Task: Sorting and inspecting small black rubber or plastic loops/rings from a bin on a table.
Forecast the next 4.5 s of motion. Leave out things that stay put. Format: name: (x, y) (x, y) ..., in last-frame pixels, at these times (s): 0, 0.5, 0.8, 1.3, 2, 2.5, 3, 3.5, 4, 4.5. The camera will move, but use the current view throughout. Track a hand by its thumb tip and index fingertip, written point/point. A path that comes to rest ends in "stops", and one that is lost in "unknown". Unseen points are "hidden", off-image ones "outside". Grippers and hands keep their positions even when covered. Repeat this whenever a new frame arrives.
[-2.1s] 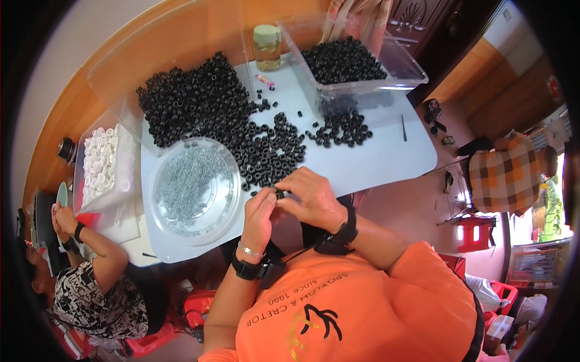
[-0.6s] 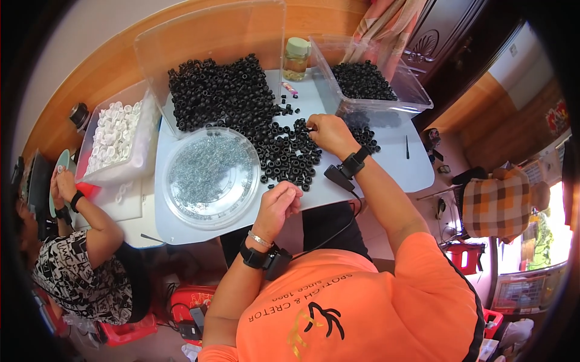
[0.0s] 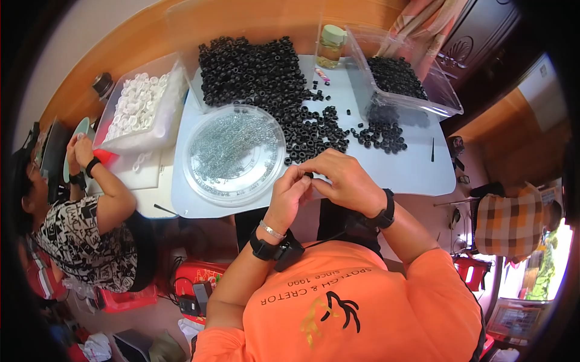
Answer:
black plastic ring: (308, 176) (266, 190) (241, 199) (268, 195) (279, 199) (293, 188) (306, 171) (326, 93) (316, 103) (315, 105)
small black plastic insert: hidden hidden hidden hidden hidden hidden (349, 112) (334, 104) (316, 95) (322, 98)
right hand: (316, 181)/(303, 169) (261, 163)/(259, 158) (257, 160)/(257, 156) (281, 185)/(275, 184) (292, 200)/(288, 196) (325, 177)/(323, 168) (349, 128)/(347, 128) (322, 93)/(317, 95) (323, 97)/(314, 95) (328, 96)/(322, 96)

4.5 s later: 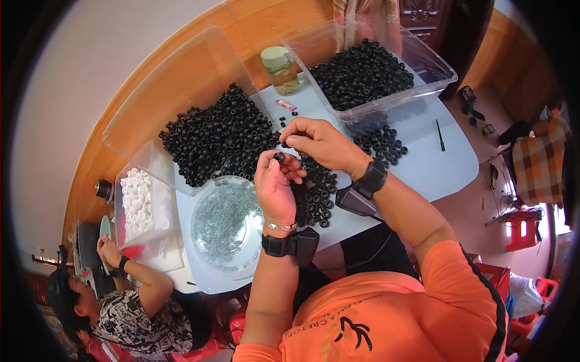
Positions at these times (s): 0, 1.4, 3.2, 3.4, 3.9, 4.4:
right hand: (289, 140)/(284, 141) (286, 139)/(280, 142) (287, 162)/(274, 147) stops

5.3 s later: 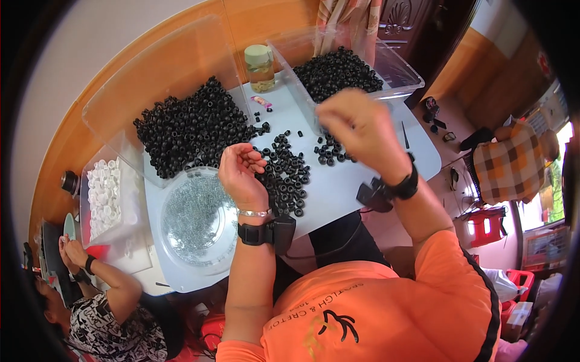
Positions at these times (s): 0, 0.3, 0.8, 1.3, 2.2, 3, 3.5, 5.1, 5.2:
black plastic ring: hidden (331, 159) (326, 158) (291, 232) (231, 263) (228, 241) (226, 222) hidden hidden
left hand: (226, 148)/(247, 146) (235, 146)/(253, 145) (250, 162)/(274, 163) (289, 233)/(298, 223) (224, 266)/(236, 261) (224, 247)/(233, 240) (220, 225)/(228, 216) unknown
right hand: (330, 116)/(329, 109) (335, 160)/(336, 156) (330, 165)/(332, 159) (303, 240)/(291, 235) (237, 202)/(239, 200) (224, 198)/(225, 194) (225, 214)/(225, 211) (311, 171)/(306, 167) (310, 172)/(305, 168)

